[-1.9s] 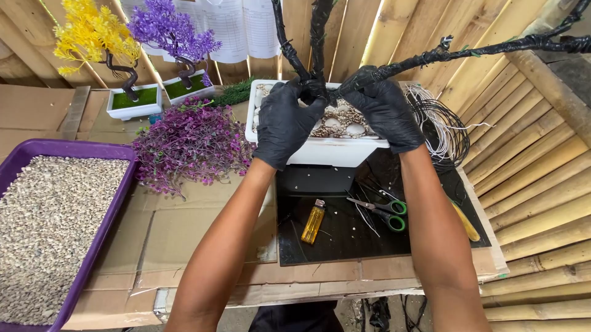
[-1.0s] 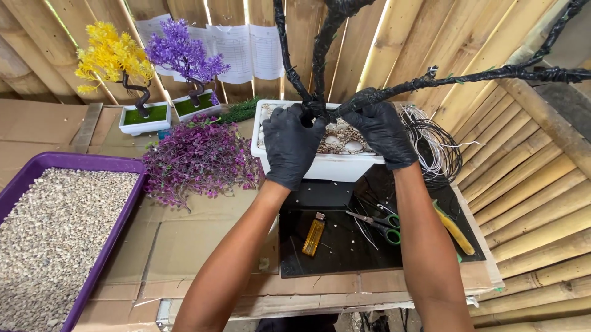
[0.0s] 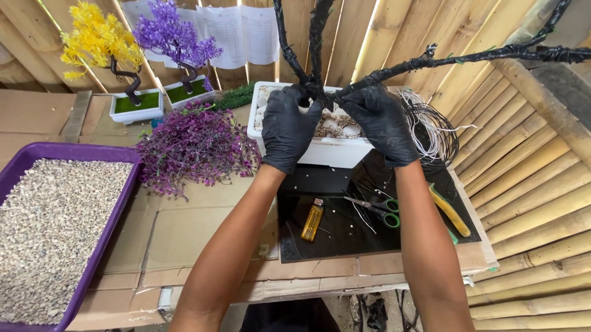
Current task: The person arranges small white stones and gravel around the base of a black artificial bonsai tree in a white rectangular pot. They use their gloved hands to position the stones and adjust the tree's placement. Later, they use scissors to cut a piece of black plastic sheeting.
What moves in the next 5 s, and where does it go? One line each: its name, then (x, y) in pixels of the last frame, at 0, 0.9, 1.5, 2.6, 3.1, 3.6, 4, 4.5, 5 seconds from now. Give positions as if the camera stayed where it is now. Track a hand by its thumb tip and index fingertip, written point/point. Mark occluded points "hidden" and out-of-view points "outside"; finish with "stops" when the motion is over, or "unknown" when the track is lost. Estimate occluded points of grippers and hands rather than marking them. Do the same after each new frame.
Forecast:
right hand: (340, 102)/(344, 98) (343, 100)/(345, 98) (343, 101)/(345, 96) (347, 98)/(350, 95) (348, 96)/(352, 92) (351, 98)/(354, 92) (350, 97)/(353, 89) (353, 93)/(355, 86) (339, 124)/(341, 119)

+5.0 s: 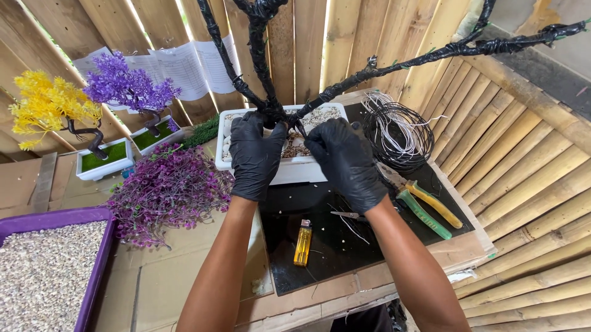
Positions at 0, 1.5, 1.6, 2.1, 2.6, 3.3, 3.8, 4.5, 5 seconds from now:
black plastic strip: (299, 128) (265, 121) (264, 119) (262, 114) (259, 102) (261, 104) (260, 103) (264, 108) (257, 108)
left hand: (283, 119)/(273, 123) (257, 121)/(257, 122) (256, 118)/(254, 118) (253, 110)/(253, 110) (264, 95)/(268, 96) (269, 95)/(267, 101) (263, 98)/(268, 101) (261, 98)/(267, 97) (248, 103)/(253, 106)
right hand: (309, 143)/(310, 138) (295, 144)/(295, 144) (304, 138)/(309, 130) (283, 128)/(289, 116) (288, 131)/(294, 118) (292, 132)/(294, 118) (294, 130)/(299, 118) (294, 129)/(298, 118) (297, 124)/(303, 112)

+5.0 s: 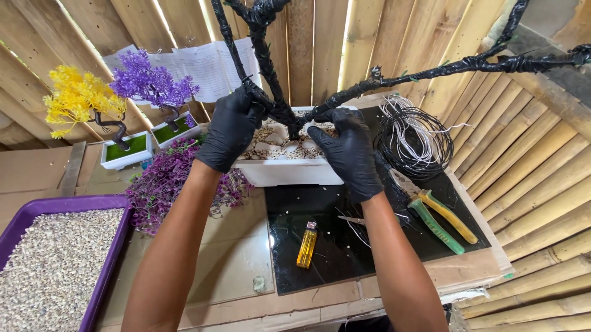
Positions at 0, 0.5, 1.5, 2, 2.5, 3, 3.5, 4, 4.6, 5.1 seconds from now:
black plastic strip: (268, 109) (271, 111) (275, 109) (280, 106) (286, 110) stops
left hand: (260, 103)/(265, 106) (265, 105)/(269, 102) (288, 105)/(284, 100) (289, 102)/(286, 98) (276, 119)/(275, 110) (291, 130)/(280, 121) (295, 132)/(282, 127) (293, 131)/(286, 124) (284, 118)/(280, 114) (297, 118)/(291, 112)
right hand: (306, 126)/(313, 115) (305, 128)/(310, 119) (317, 107)/(314, 85) (286, 114)/(283, 108) (288, 110)/(290, 105) (294, 109)/(290, 103) (297, 114)/(293, 107) (295, 110)/(290, 103) stops

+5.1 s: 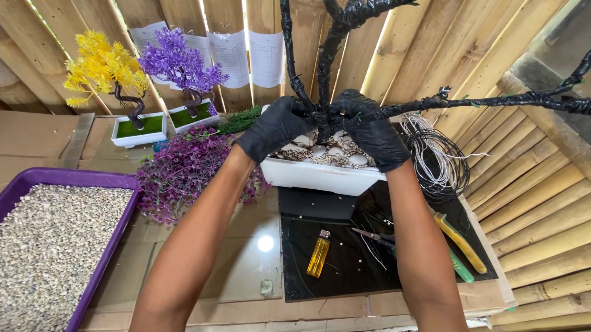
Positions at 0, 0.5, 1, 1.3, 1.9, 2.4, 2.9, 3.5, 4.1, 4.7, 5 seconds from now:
left hand: (329, 123)/(322, 116) (320, 117)/(317, 109) (321, 129)/(321, 119) (321, 126)/(316, 113) (317, 125)/(311, 112) (319, 124)/(311, 113) (321, 128)/(314, 121) (315, 125)/(305, 122) stops
right hand: (328, 114)/(324, 110) (328, 118)/(324, 112) (328, 116)/(323, 111) (343, 115)/(328, 110) (330, 114)/(329, 111) (331, 113)/(328, 111) (332, 115)/(329, 114) (331, 115)/(328, 115) (331, 106)/(326, 111) (329, 109)/(326, 109) (337, 106)/(332, 110)

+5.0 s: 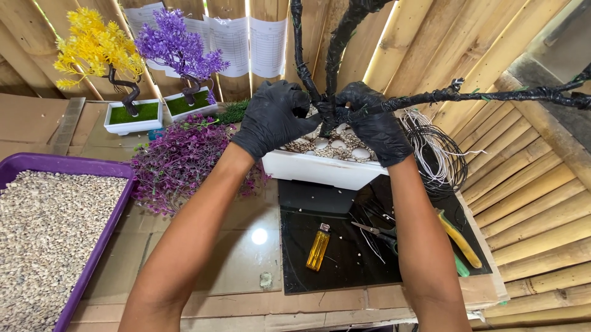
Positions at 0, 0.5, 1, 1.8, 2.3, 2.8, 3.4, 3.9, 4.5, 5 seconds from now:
left hand: (320, 116)/(305, 115) (322, 124)/(316, 115) (325, 122)/(318, 113) (329, 124)/(314, 123) (330, 123)/(315, 122) (334, 123)/(315, 122) (336, 110)/(327, 113) (333, 111)/(327, 111) (334, 112)/(331, 108) (331, 112)/(330, 108)
right hand: (340, 97)/(334, 101) (335, 97)/(334, 98) (336, 96)/(339, 91) (344, 88)/(346, 76) (337, 112)/(333, 103) (333, 107)/(339, 103) (341, 102)/(341, 104) (348, 93)/(354, 104) stops

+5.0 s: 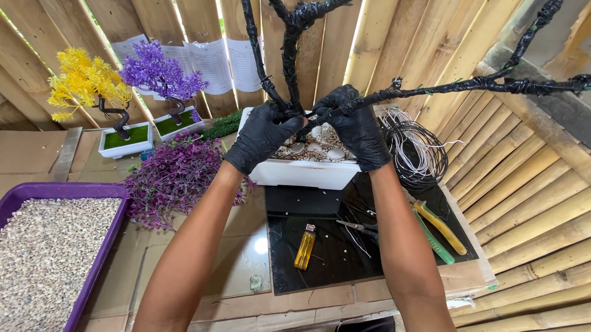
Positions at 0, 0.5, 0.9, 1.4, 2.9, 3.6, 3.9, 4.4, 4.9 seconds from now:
black plastic strip: (305, 114) (307, 114) (309, 114) (309, 115) (303, 119) (296, 117) (296, 116) (303, 126) (307, 128)
left hand: (304, 118)/(304, 114) (302, 118)/(303, 115) (303, 117)/(302, 115) (308, 122)/(304, 118) (313, 126)/(302, 124) (302, 124)/(305, 118) (302, 124)/(304, 118) (311, 121)/(305, 114) (312, 124)/(302, 117)
right hand: (316, 102)/(322, 106) (317, 105)/(320, 106) (320, 108)/(321, 109) (319, 109)/(321, 107) (300, 117)/(306, 105) (309, 93)/(310, 112) (322, 99)/(318, 114) (312, 139)/(311, 134) (313, 133)/(313, 136)

